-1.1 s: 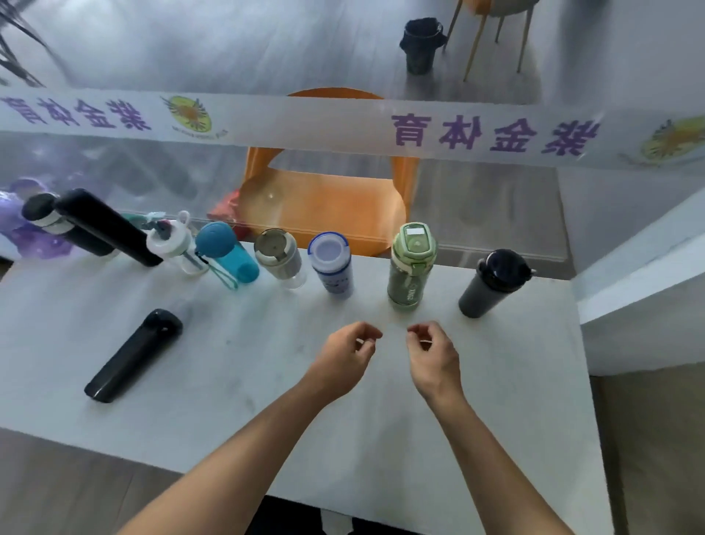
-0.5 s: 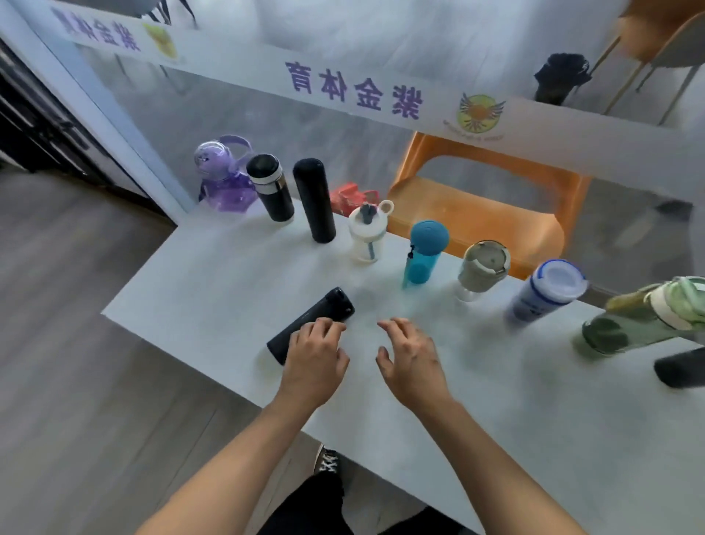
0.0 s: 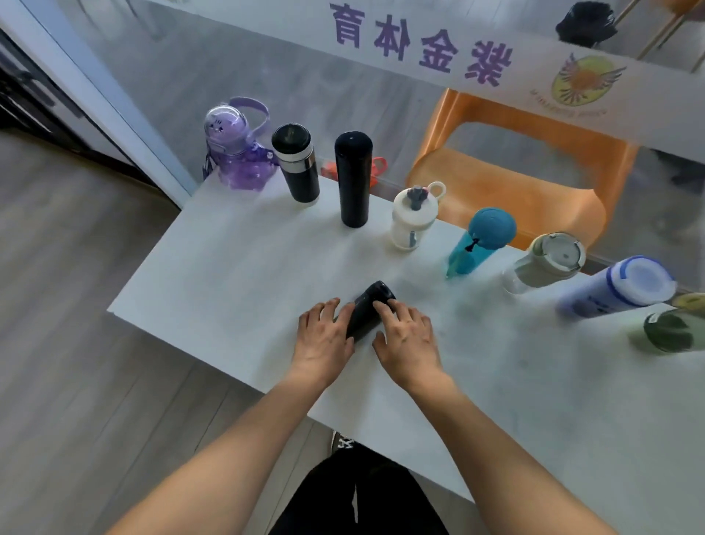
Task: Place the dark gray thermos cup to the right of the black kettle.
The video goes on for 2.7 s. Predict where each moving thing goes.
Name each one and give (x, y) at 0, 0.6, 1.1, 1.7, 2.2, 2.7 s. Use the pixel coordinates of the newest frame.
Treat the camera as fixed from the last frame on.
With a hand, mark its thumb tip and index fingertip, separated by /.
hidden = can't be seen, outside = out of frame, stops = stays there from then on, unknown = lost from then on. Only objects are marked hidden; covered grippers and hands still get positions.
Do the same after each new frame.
dark gray thermos cup: (359, 314) (382, 312) (488, 351) outside outside outside
left hand: (351, 335)/(350, 300) (378, 343)/(369, 296) (475, 351)/(484, 328) outside outside outside
right hand: (382, 334)/(381, 301) (390, 302)/(407, 298) (478, 365)/(520, 329) outside outside outside

